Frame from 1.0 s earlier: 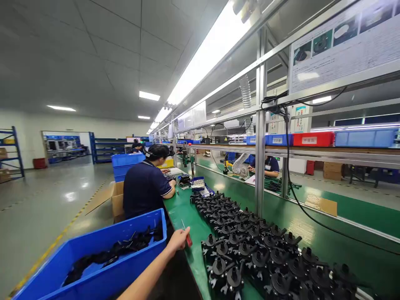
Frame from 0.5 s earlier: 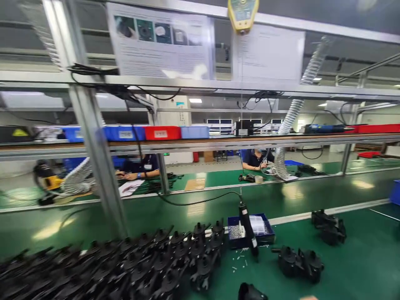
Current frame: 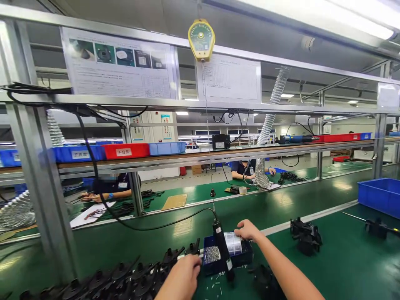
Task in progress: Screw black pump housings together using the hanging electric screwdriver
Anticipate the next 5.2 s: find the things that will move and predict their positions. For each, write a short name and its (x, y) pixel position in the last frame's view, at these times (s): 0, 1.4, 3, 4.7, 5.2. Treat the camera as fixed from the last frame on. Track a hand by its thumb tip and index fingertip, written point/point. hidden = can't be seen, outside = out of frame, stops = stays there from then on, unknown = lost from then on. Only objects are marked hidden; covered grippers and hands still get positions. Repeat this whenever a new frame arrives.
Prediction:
left hand: (198, 268)/(202, 268) (233, 233)/(231, 232) (231, 232)/(230, 235) (233, 233)/(228, 237) unknown
right hand: (232, 229)/(235, 228) (237, 227)/(239, 231) (239, 228)/(241, 230) (237, 231)/(231, 208) unknown

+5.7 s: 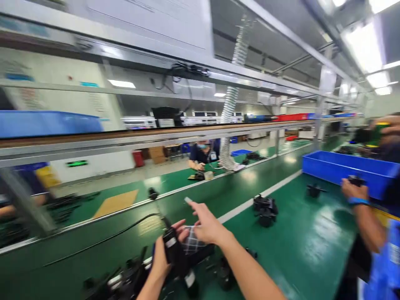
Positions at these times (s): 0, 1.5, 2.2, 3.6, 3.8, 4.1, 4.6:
small gray sticker label: (189, 201) (202, 237) (246, 296) outside outside outside outside
right hand: (193, 231)/(185, 202) (208, 294)/(210, 249) outside outside outside outside outside

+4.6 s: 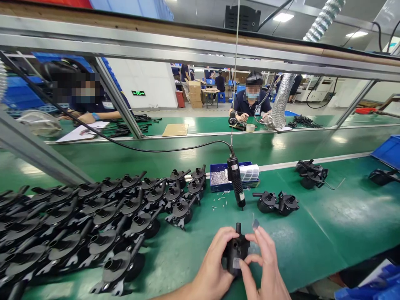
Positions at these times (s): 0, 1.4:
black pump housing: (237, 253) (225, 228)
black pump housing: (267, 202) (246, 262)
small gray sticker label: (256, 224) (253, 206)
right hand: (252, 259)/(256, 233) (254, 230)/(265, 202)

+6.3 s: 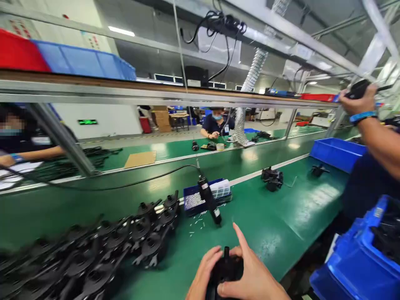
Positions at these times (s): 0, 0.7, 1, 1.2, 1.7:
black pump housing: (226, 273) (216, 275) stops
left hand: (224, 291)/(222, 259) (223, 283)/(218, 257) stops
right hand: (227, 288)/(237, 225) (224, 264)/(235, 281) (219, 268)/(230, 281) (218, 274)/(228, 283) (220, 273)/(229, 281)

